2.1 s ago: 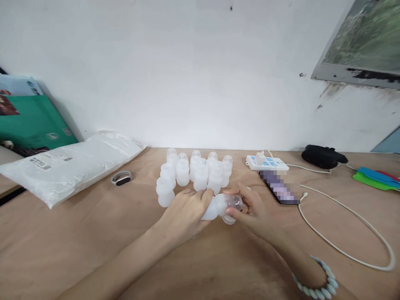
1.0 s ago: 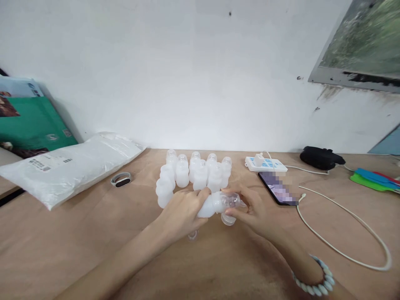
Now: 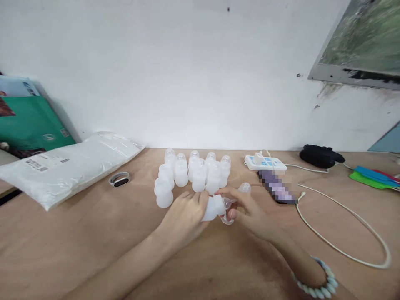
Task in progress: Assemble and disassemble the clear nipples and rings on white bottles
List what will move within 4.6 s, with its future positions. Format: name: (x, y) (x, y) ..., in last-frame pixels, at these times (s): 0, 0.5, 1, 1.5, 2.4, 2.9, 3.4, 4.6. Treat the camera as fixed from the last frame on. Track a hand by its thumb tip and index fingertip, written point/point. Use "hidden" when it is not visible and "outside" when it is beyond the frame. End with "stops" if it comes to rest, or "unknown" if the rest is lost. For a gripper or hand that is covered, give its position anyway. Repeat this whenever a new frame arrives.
white bottle: (209, 209) (204, 214) (204, 213) (207, 217) (139, 171) (153, 185) (158, 188) (158, 188)
clear screw ring: (219, 205) (219, 211) (216, 209) (218, 212) (228, 194) (227, 195) (222, 202) (207, 237)
clear nipple: (227, 203) (227, 210) (224, 207) (226, 211) (237, 194) (236, 195) (231, 200) (213, 232)
white bottle: (163, 193) (163, 193) (163, 193) (163, 193) (163, 193) (166, 194) (175, 191) (171, 191)
left hand: (201, 211)/(205, 207) (205, 227)/(210, 222) (196, 221)/(203, 216) (196, 223)/(202, 219) (144, 162)/(143, 160) (162, 190)/(154, 175) (173, 198)/(143, 170) (205, 235)/(195, 246)
right hand: (224, 209)/(217, 200) (218, 220)/(211, 207) (219, 223)/(214, 187) (216, 214)/(212, 206) (227, 201)/(227, 188) (227, 201)/(225, 188) (220, 209)/(218, 195) (211, 256)/(201, 224)

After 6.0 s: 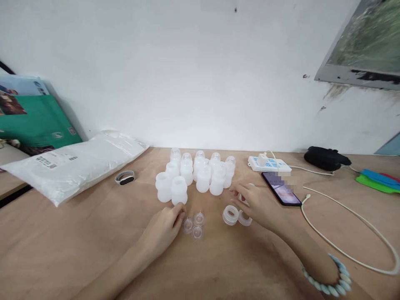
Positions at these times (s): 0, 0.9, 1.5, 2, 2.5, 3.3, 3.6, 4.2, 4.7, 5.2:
white bottle: (203, 181) (199, 189) (201, 249) (192, 257) (201, 242) (199, 245) (199, 238) (195, 234) (190, 222) (175, 197)
clear dome cap: (204, 164) (219, 178) (230, 231) (265, 200) (257, 209) stops
clear screw ring: (204, 171) (211, 180) (219, 236) (207, 231) (213, 230) (212, 235) (210, 232) (208, 228) (222, 211) (222, 208)
clear nipple: hidden (218, 178) (228, 232) (213, 223) (219, 224) (221, 233) (219, 229) (217, 225) (231, 212) (232, 211)
left hand: (182, 212)/(182, 221) (188, 214)/(189, 195) (195, 267)/(210, 242) (205, 284)/(210, 248) (208, 260)/(210, 235) (189, 254)/(204, 232) (190, 246)/(201, 231) (189, 238)/(198, 226) (196, 235)/(196, 219) (180, 200)/(172, 188)
right hand: (235, 199)/(232, 198) (209, 184)/(212, 177) (211, 238)/(223, 240) (260, 199)/(264, 197) (224, 227)/(224, 215) (207, 243)/(214, 238) (206, 251)/(202, 218) (206, 247)/(201, 211) (222, 218)/(219, 207) (222, 215)/(221, 202)

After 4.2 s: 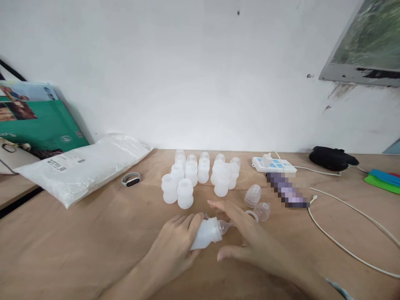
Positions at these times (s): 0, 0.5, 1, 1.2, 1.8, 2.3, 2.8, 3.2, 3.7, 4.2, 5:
white bottle: (202, 235) (197, 224) (181, 199) (183, 201) (185, 197) stops
clear screw ring: (216, 229) (229, 212) (229, 209) (229, 210) (221, 219) (213, 234) (211, 239) (209, 241) (211, 244) (216, 239) (250, 205)
clear nipple: (224, 226) (238, 213) (239, 212) (238, 211) (229, 218) (221, 234) (219, 239) (217, 243) (219, 247) (222, 241) (209, 226)
white bottle: (185, 193) (185, 193) (188, 186) (189, 185) stops
left hand: (196, 239)/(205, 227) (203, 236)/(203, 220) (187, 201)/(178, 190) (188, 204)/(180, 192) (192, 211)/(191, 208) (218, 231)/(209, 239) (220, 243)/(215, 250) (218, 247)/(211, 253) (215, 250)/(210, 251) (217, 239)/(210, 245) (204, 219)/(203, 231)
right hand: (215, 249)/(207, 212) (229, 219)/(226, 208) (229, 216)/(227, 203) (229, 218)/(227, 204) (222, 229)/(221, 217) (216, 248)/(213, 241) (218, 245)/(213, 249) (216, 247)/(210, 248) (211, 255)/(210, 246) (218, 251)/(215, 243) (255, 207)/(245, 200)

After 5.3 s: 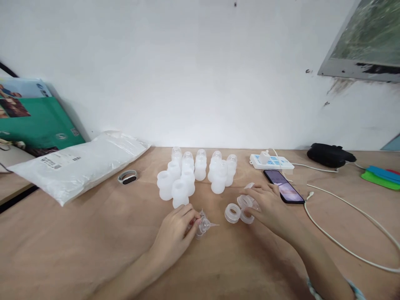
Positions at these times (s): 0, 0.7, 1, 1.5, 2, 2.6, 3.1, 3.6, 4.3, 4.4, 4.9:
clear nipple: (204, 224) (209, 231) stops
white bottle: (218, 182) (218, 182) (218, 182) (202, 224) (194, 245) (203, 237) (195, 240) (200, 234) (191, 235) (196, 228) (199, 234)
clear dome cap: (221, 166) (221, 166) (221, 166) (229, 209) (229, 214) (234, 205) (271, 189) (268, 195) (263, 206) stops
clear screw ring: (220, 172) (220, 172) (220, 172) (218, 213) (218, 222) (223, 214) (215, 213) (217, 213) (212, 210) (216, 212) (219, 222)
clear nipple: hidden hidden hidden (227, 209) (226, 216) (231, 208) (221, 203) (223, 204) (219, 201) (223, 207) (227, 219)
left hand: (197, 217)/(198, 228) (193, 221)/(203, 222) (195, 225)/(205, 220) (199, 231)/(203, 206) (202, 260)/(213, 242) (212, 253)/(213, 241) (201, 253)/(212, 237) (211, 252)/(216, 223) (198, 250)/(208, 233) (204, 246)/(208, 221) (201, 252)/(209, 224)
right hand: (252, 205)/(239, 198) (237, 184)/(234, 182) (222, 175)/(219, 163) (220, 212)/(225, 203) (221, 223)/(217, 213) (225, 202)/(224, 208) (261, 185)/(270, 187) (233, 209)/(235, 204) (225, 226)/(214, 190) (225, 209)/(216, 198) (217, 223)/(213, 212)

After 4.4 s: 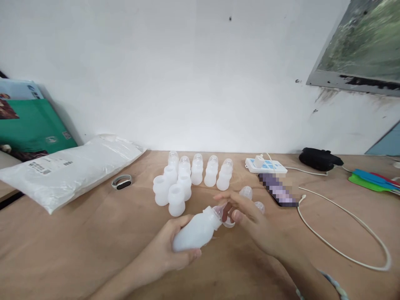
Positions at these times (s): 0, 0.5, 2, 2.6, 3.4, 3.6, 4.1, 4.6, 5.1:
white bottle: (176, 200) (176, 200) (176, 200) (176, 200) (199, 192) (201, 188) stops
white bottle: (193, 234) (197, 240) (163, 200) (173, 199) stops
clear screw ring: (212, 217) (216, 227) (228, 204) (217, 217) (216, 220) (216, 220) (206, 228) (202, 234) (202, 239)
clear nipple: (219, 212) (224, 223) (237, 208) (226, 217) (225, 220) (225, 220) (214, 228) (208, 236) (209, 241)
left hand: (201, 252)/(205, 227) (197, 259)/(206, 229) (173, 201)/(161, 193) (178, 205)/(164, 190) (189, 222)/(198, 207) (190, 224)/(196, 204) (205, 227)/(208, 237) (209, 233)/(207, 246) (208, 239)/(206, 247)
right hand: (221, 214)/(213, 203) (214, 228)/(210, 217) (229, 207)/(227, 195) (216, 225)/(212, 210) (214, 227)/(211, 213) (214, 227)/(211, 213) (204, 241)/(210, 234) (205, 246)/(198, 243) (203, 255)/(194, 230)

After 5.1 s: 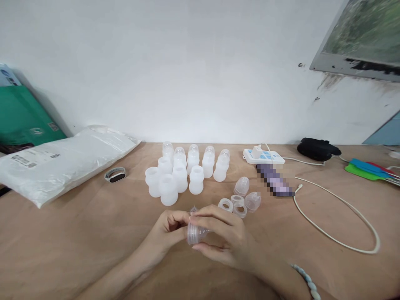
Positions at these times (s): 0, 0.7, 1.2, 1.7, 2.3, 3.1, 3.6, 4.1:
clear screw ring: (194, 232) (231, 182) (236, 194) (240, 214) (238, 220) (235, 220) (235, 220) hidden
clear nipple: (202, 232) (179, 211) (186, 206) (185, 210) stops
white bottle: (179, 161) (179, 161) (179, 161) (179, 161) (179, 161) (179, 162) (192, 205) (193, 226)
clear dome cap: (179, 152) (179, 152) (179, 152) (179, 152) (179, 152) (178, 150) (225, 177) (227, 204)
left hand: (202, 230)/(200, 238) (172, 209)/(174, 219) (182, 203)/(185, 210) (179, 205)/(184, 209) (172, 210)/(180, 210) (179, 217)/(188, 215) (183, 219)/(177, 199) (198, 242)/(200, 217)
right hand: (196, 247)/(187, 222) (231, 185)/(229, 172) (236, 196)/(227, 189) (237, 219)/(240, 212) (228, 219)/(235, 208) (177, 153)/(178, 148) (220, 179)/(223, 177) (220, 197)/(221, 205)

